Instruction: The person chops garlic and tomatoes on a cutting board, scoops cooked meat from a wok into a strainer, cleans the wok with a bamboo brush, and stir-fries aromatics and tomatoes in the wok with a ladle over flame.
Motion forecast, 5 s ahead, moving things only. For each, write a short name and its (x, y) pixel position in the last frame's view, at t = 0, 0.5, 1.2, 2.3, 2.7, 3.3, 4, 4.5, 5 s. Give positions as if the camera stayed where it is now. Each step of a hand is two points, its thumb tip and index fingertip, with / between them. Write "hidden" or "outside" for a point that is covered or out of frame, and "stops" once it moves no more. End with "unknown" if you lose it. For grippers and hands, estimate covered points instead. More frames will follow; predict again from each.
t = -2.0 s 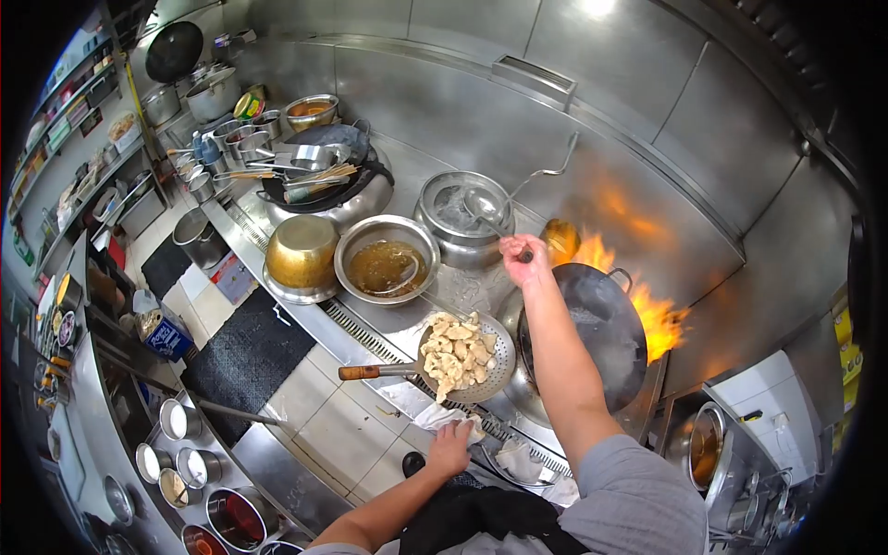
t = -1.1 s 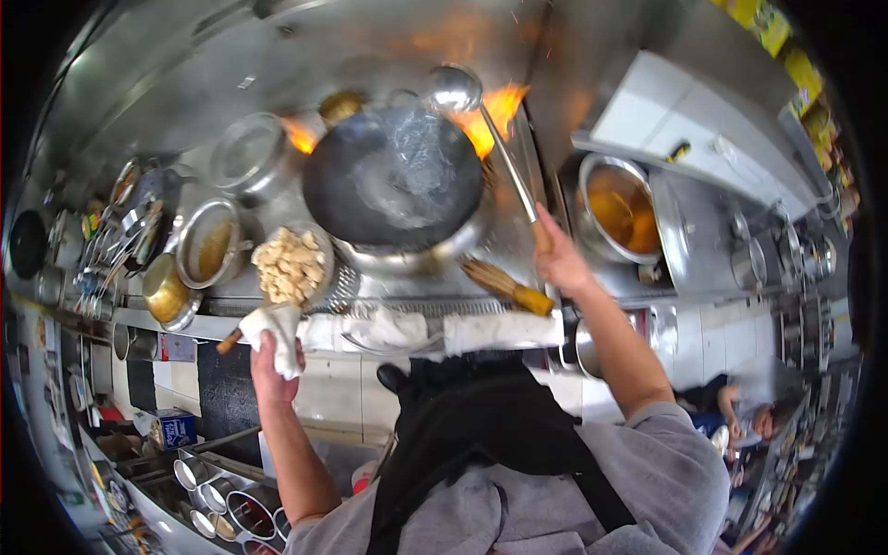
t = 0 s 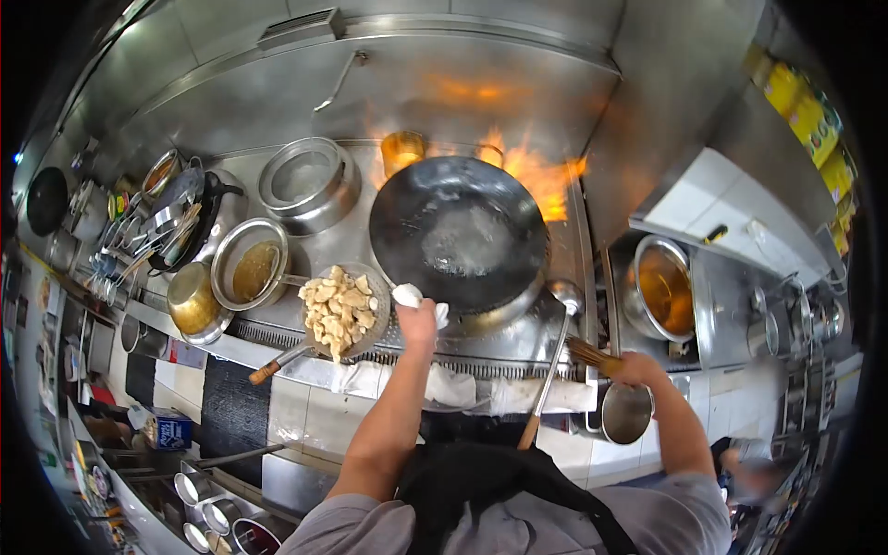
white cloth: (416, 301) (391, 286) (399, 292) (397, 287) (394, 287) (394, 287) (346, 355) (395, 288) (396, 288)
bamboo wok brush: (599, 359) (444, 244) (436, 224) (493, 273) (470, 283) (470, 264) (411, 252) (447, 257) (454, 266)
left hand: (426, 299)/(414, 292) (406, 288)/(384, 287) (412, 290)/(400, 293) (412, 288)/(388, 291) (406, 290)/(385, 284) (411, 282)/(395, 277) (330, 344)/(350, 351) (409, 288)/(386, 288) (408, 289)/(387, 290)
right hand: (614, 383)/(620, 370) (447, 246)/(449, 231) (443, 237)/(448, 228) (493, 274)/(494, 266) (479, 290)/(480, 280) (490, 276)/(486, 261) (419, 256)/(420, 245) (457, 263)/(461, 251) (460, 274)/(464, 259)

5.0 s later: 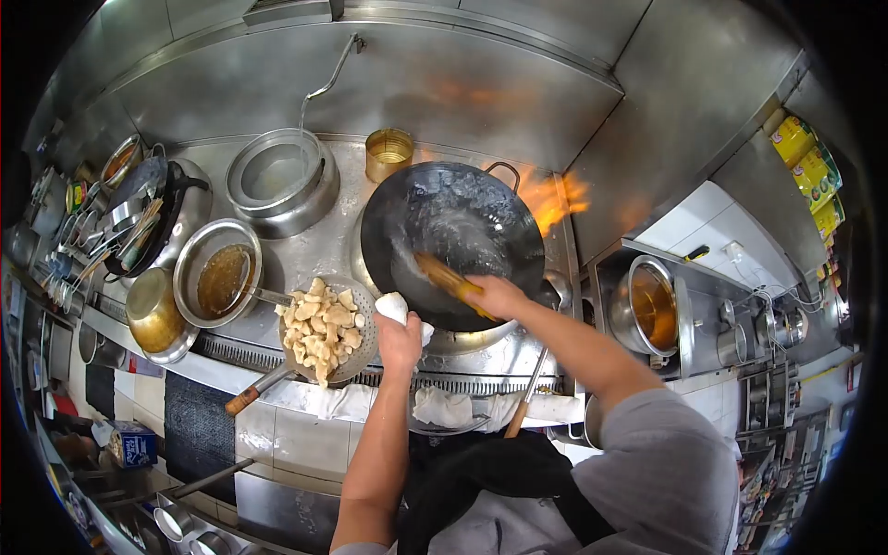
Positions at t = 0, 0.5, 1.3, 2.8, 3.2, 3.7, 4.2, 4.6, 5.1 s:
white cloth: (397, 311) (391, 328) (391, 309) (373, 403) hidden hidden hidden hidden hidden
bamboo wok brush: (452, 283) (442, 214) (429, 225) hidden hidden hidden hidden hidden hidden
left hand: (412, 313)/(386, 312) (395, 323)/(384, 319) (409, 304)/(395, 301) (379, 423)/(353, 390) (189, 470)/(175, 453) (93, 467)/(88, 460) (124, 506)/(130, 510) (81, 461)/(82, 462) unknown
right hand: (466, 295)/(466, 278) (457, 241)/(462, 220) (439, 254)/(449, 241) (551, 385)/(550, 378) (272, 396)/(266, 378) (105, 371)/(102, 362) (34, 349)/(32, 350) (43, 368)/(44, 370) (41, 345)/(43, 347)

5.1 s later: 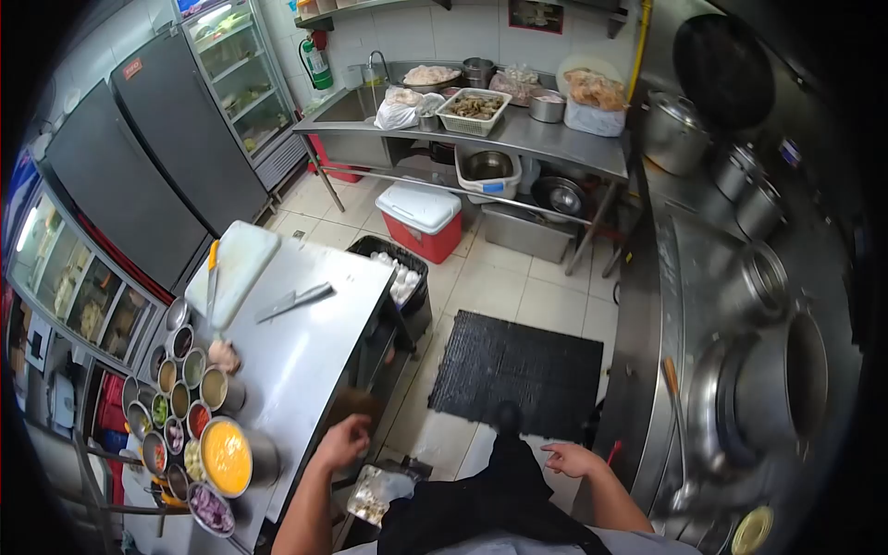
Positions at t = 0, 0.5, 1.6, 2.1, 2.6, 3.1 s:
left hand: (368, 443)/(368, 422) (378, 335)/(380, 328) (329, 215)/(329, 221) (231, 161)/(229, 161) (229, 82)/(223, 78) (214, 80)/(203, 83)
right hand: (547, 465)/(542, 451) (517, 207)/(508, 203) (537, 159)/(538, 163) (355, 74)/(357, 75) (383, 86)/(382, 86) (345, 119)/(345, 121)

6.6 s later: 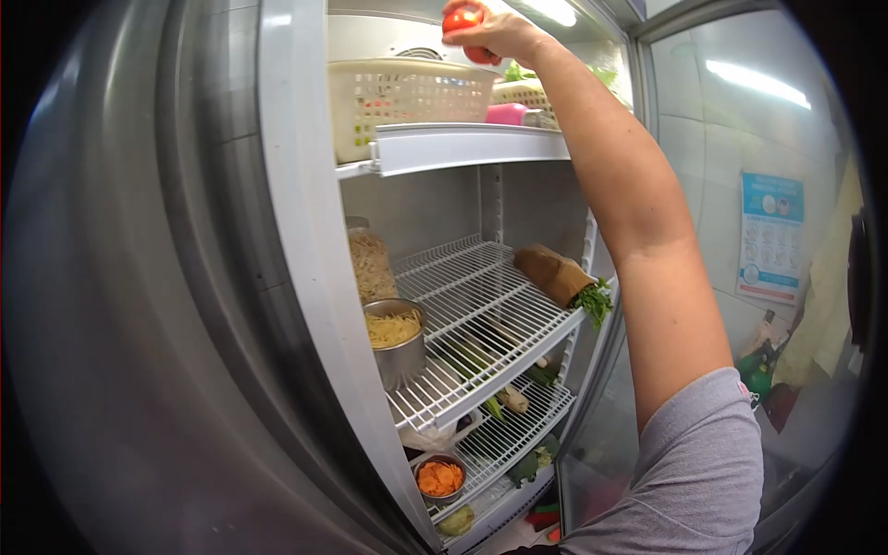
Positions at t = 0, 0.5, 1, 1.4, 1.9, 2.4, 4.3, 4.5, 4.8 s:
glass refrigerator door: (721, 236) (721, 236) (655, 452) (653, 470) (653, 470) hidden hidden hidden hidden
red tomato: hidden hidden outside hidden hidden (746, 550) hidden hidden hidden

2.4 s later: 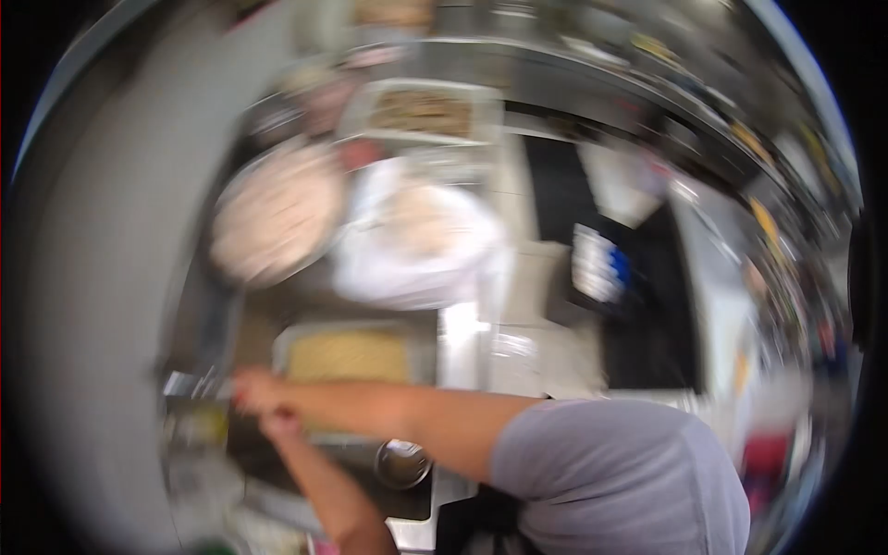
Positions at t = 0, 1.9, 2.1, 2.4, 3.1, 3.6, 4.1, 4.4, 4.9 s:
red tomato: (282, 413) hidden hidden (713, 324) (737, 337) (734, 329) stops
red tomato: (241, 397) hidden hidden (730, 359) stops
yellow-handled knife: hidden (749, 349) (749, 349) (750, 348) (741, 359) (737, 332) (739, 328) stops

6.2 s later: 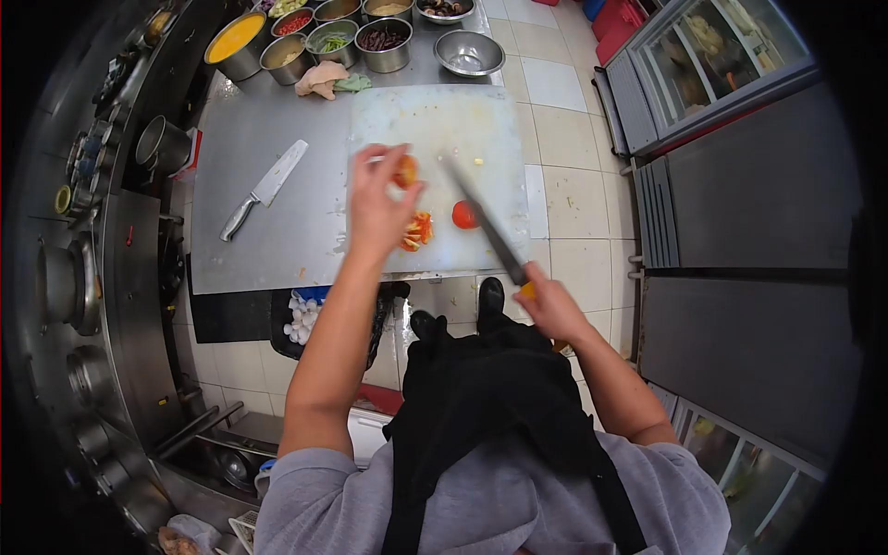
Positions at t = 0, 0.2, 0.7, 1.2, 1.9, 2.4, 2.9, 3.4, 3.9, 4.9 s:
red tomato: (404, 172) (346, 225) (400, 236) (401, 232) (402, 232) (406, 216) stops
red tomato: (465, 214) (465, 214) (465, 214) (465, 214) (465, 214) (472, 206) (393, 243) (393, 250) (410, 236) (400, 239)
yellow-handled knife: (493, 236) (430, 277) (427, 264) (400, 246) (390, 251) (548, 234) (425, 261) (394, 249) (414, 248) (395, 248)
left hand: (418, 191)/(408, 155) (362, 231)/(348, 210) (401, 262)/(401, 252) (388, 263)/(390, 256) (389, 267)/(389, 262) (470, 232)/(479, 207) (396, 258)/(380, 239) (390, 265)/(380, 251) (398, 259)/(394, 245) (387, 266)/(385, 258)
right hand: (518, 292)/(530, 274) (473, 317)/(476, 296) (480, 310)/(480, 293) (452, 290)/(448, 275) (440, 297)/(441, 279) (542, 279)/(555, 261) (474, 319)/(481, 300) (440, 302)/(445, 283) (474, 297)/(474, 279) (450, 287)/(440, 271)

